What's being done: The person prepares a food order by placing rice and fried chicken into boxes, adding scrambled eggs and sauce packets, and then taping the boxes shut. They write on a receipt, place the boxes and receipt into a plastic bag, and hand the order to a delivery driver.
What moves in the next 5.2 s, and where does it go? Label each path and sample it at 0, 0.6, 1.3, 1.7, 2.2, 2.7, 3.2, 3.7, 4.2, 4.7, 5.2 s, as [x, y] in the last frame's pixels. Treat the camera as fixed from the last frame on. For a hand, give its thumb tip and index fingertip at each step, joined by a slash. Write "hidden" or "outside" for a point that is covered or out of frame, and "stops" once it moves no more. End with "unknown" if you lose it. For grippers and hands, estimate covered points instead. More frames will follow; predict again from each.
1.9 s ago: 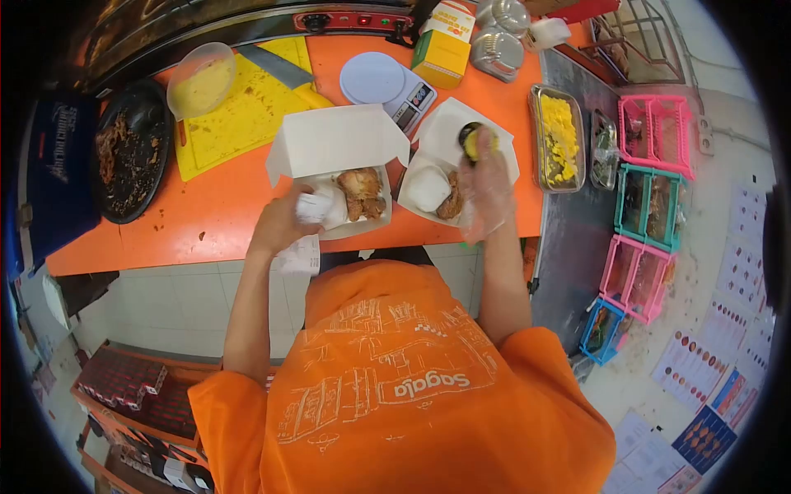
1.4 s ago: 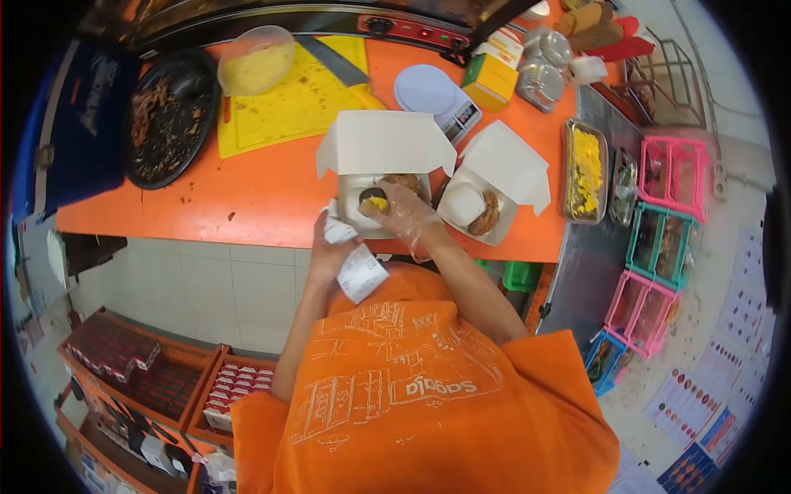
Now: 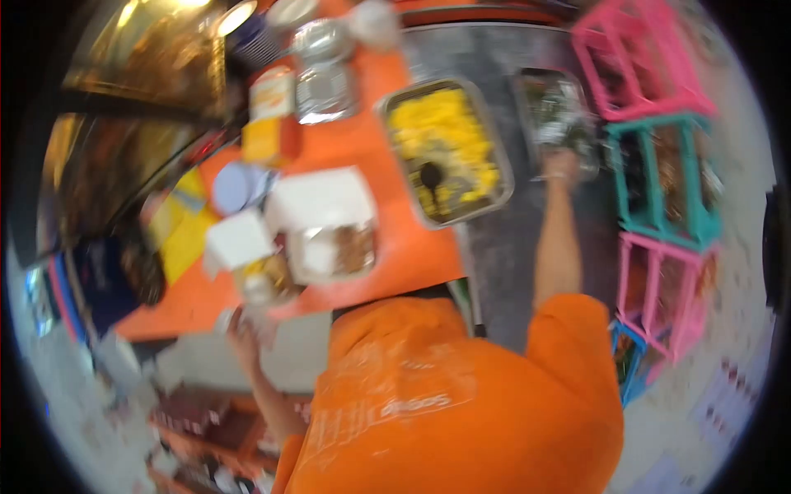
white meal box with rice and fried chicken: [331, 241] [331, 241] [331, 241] [331, 241] [331, 241] [331, 241] [331, 241] [345, 237] [363, 218] [425, 256] [425, 256]
long white order receipt: [251, 326] [232, 326] [301, 323] [458, 311] [557, 293] [535, 275] [305, 337] [292, 337] [356, 307] [357, 292] [398, 327]
orange sauce packet: hidden hidden hidden hidden [688, 300] [684, 310] [517, 310] [256, 274] [256, 274] hidden hidden
left hand: [246, 322]/[240, 305] [235, 338]/[209, 310] [302, 357]/[299, 311] [539, 326]/[535, 316] [552, 309]/[551, 303] [526, 290]/[523, 284] [301, 355]/[304, 334] [288, 343]/[290, 325] [336, 261]/[319, 246] [353, 304]/[331, 291] [527, 289]/[528, 277]
right hand: [545, 147]/[553, 155] [245, 291]/[242, 274] [336, 301]/[325, 298] [599, 257]/[627, 259] [692, 301]/[693, 313] [692, 312]/[689, 315] [306, 296]/[293, 280] [316, 290]/[312, 277] [354, 262]/[362, 265] [712, 281]/[720, 285] [722, 302]/[719, 303]

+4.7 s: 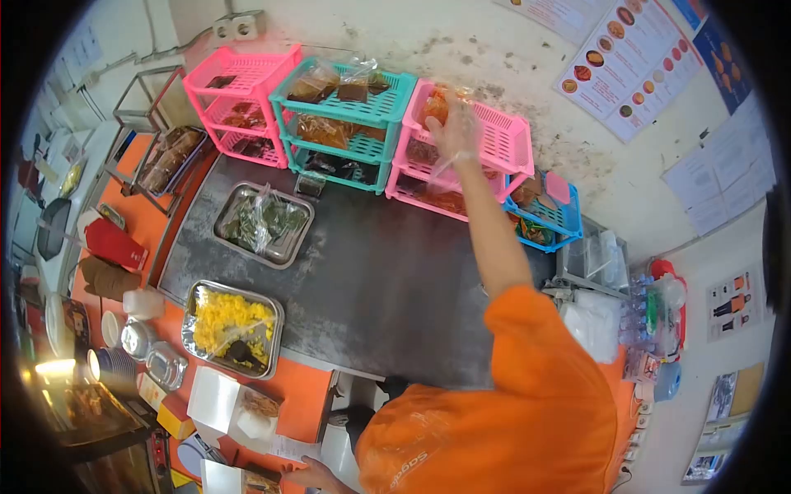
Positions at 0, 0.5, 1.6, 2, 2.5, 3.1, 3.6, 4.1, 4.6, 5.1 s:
long white order receipt: [294, 450] [315, 445] stops
orange sauce packet: hidden [457, 113] [428, 208] [447, 280] [462, 330] [474, 340] [484, 349] [489, 350] [474, 329] [503, 308]
orange sauce packet: hidden [452, 106] [412, 208] [407, 317] [422, 339] [419, 365] [433, 353] [446, 342] [438, 336] [403, 328]
left hand: [301, 457]/[280, 463] [297, 357]/[288, 350] [404, 211]/[401, 198] [404, 289]/[401, 282] [418, 321]/[418, 318] [430, 351]/[424, 345] [462, 336]/[462, 332] [462, 338]/[464, 339] [453, 347]/[445, 341] [425, 321]/[421, 322]
right hand: [433, 109]/[443, 95] [458, 97]/[461, 101] [434, 211]/[442, 202] [454, 270]/[448, 264] [439, 306]/[440, 313] [454, 345]/[466, 346] [470, 349]/[478, 341] [475, 344]/[481, 346] [468, 347]/[464, 341] [485, 301]/[483, 314]

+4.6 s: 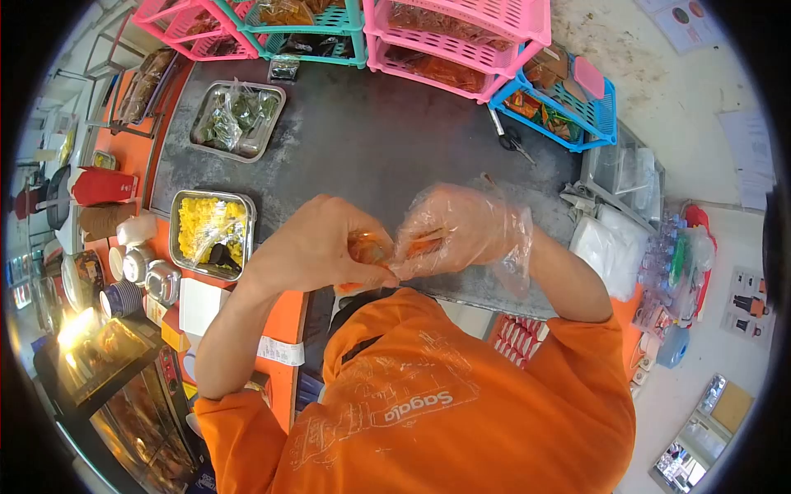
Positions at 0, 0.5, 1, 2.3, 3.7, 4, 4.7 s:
orange sauce packet: [423, 245] [469, 221] [416, 260] hidden hidden hidden hidden
orange sauce packet: [366, 251] [303, 241] outside hidden hidden hidden hidden
left hand: [385, 270]/[377, 258] [337, 232]/[333, 233] outside [256, 471]/[248, 468] [230, 418]/[229, 412] [305, 478]/[298, 462] [409, 454]/[407, 439]
right hand: [408, 272]/[409, 260] [438, 207]/[439, 224] [427, 244]/[413, 238] [246, 461]/[254, 452] [229, 412]/[220, 409] [282, 493]/[272, 488] [341, 461]/[343, 448]

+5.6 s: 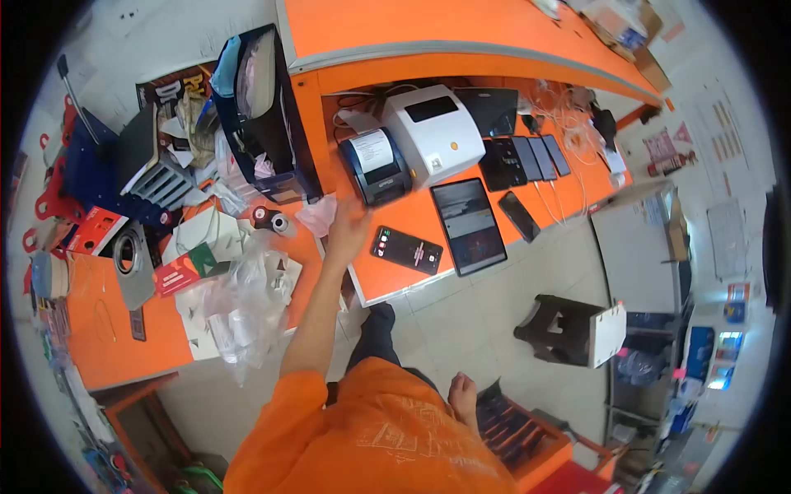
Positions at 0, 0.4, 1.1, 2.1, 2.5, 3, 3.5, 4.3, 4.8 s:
short white printed receipt: [372, 151] [396, 166] [336, 187] [396, 371] hidden hidden hidden hidden hidden
left hand: [370, 204]/[353, 186] [390, 170]/[379, 149] [356, 181]/[345, 161] [396, 364]/[393, 366] [428, 339]/[432, 356] [477, 279]/[458, 259] [429, 398]/[415, 389] [332, 470]/[338, 461] outside
right hand: [459, 363]/[452, 378] [429, 236]/[435, 219] [346, 205]/[348, 203] [552, 183]/[559, 172] [554, 183]/[563, 171] [530, 220]/[523, 213] [392, 338]/[400, 344] [235, 443]/[219, 416] outside/[231, 481]

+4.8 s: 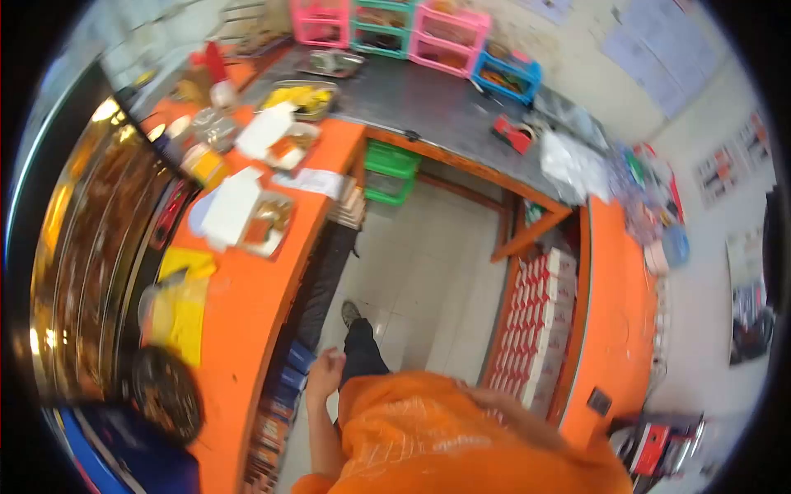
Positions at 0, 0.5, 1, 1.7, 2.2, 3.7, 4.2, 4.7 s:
white meal box with rice, chicken pieces and egg: [257, 220] [257, 220] [257, 220] [259, 219] [269, 244] [403, 102] [397, 92] [397, 92]
white meal box with rice and fried chicken: [287, 144] [287, 144] [287, 144] [339, 133] [433, 100] [452, 103] stops
long white order receipt: [309, 183] [312, 174] [318, 171] hidden hidden [292, 171] [274, 222] [340, 144]
black pen: hidden hidden hidden hidden hidden [251, 157] [249, 199] [379, 103]
left hand: [345, 350]/[340, 347] [331, 176]/[314, 188] [312, 176]/[316, 187] [247, 238]/[249, 249] [312, 250]/[311, 258] [276, 167]/[278, 163] [259, 222]/[252, 225] [337, 147]/[335, 140]
right hand: [455, 379]/[448, 384] [421, 241]/[434, 247] [340, 124]/[342, 124] [369, 130]/[370, 137] [440, 106]/[443, 110] [422, 104]/[429, 110] [255, 209]/[258, 209] [381, 125]/[379, 129]

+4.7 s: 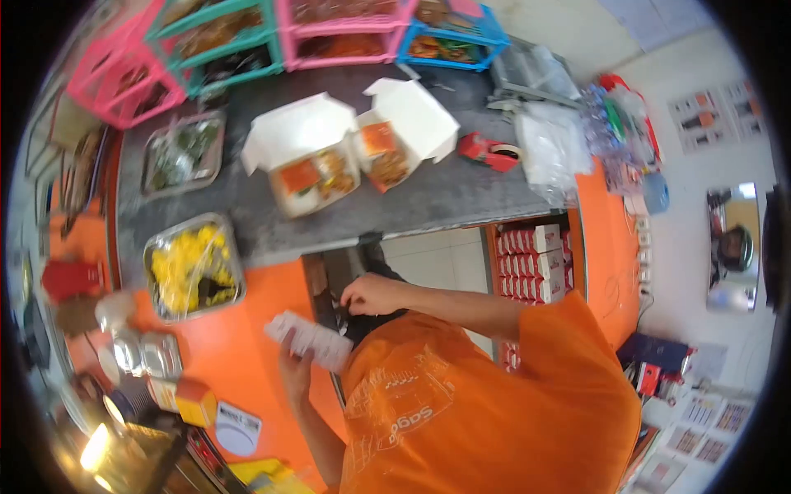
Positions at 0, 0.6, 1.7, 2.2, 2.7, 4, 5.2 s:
long white order receipt: [310, 341] [453, 175] [445, 178] [446, 179] [443, 177] [440, 177] [438, 165]
black pen: [345, 315] [510, 173] [477, 178] [481, 184] [475, 183] [447, 166] [439, 142]
left hand: [310, 347]/[294, 326] [445, 188]/[446, 157] [438, 208]/[429, 157] [439, 209]/[430, 158] [440, 211]/[433, 166] [436, 216]/[428, 165] [331, 137]/[323, 136]
right hand: [352, 308]/[348, 304] [489, 178]/[486, 181] [449, 186]/[451, 186] [453, 191]/[455, 191] [455, 188]/[458, 191] [444, 184]/[448, 180] [434, 161]/[438, 156]

